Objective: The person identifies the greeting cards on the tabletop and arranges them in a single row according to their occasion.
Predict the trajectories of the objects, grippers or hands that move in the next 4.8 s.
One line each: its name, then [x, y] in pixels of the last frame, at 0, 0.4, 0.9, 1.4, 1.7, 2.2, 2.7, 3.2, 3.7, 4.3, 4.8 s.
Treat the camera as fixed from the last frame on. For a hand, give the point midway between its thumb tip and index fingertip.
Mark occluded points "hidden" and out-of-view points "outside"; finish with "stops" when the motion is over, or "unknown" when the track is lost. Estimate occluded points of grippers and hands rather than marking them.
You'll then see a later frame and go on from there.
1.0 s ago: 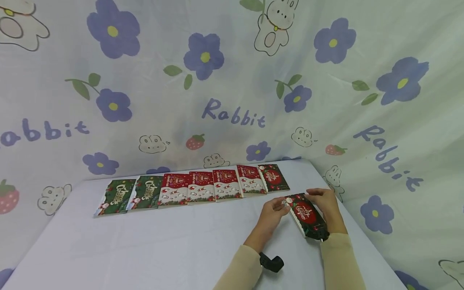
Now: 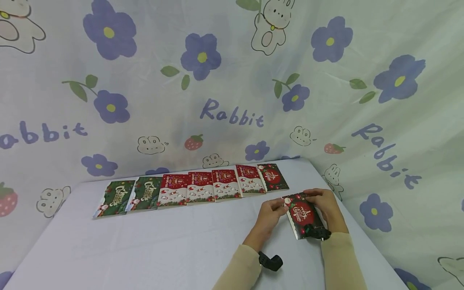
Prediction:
dark green Christmas card with red ornament: [303, 215] [301, 216] [296, 214] [286, 206] [281, 202] [277, 199] [283, 190] [285, 188] [285, 189] [286, 181] [292, 171]
left hand: [280, 205] [280, 206] [275, 205] [262, 197] [257, 194] [254, 192] [265, 197] [269, 201] [269, 202] [269, 195] [278, 187]
right hand: [300, 196] [297, 195] [292, 194] [287, 196] [285, 199] [286, 201] [290, 194] [293, 193] [293, 194] [294, 187] [301, 179]

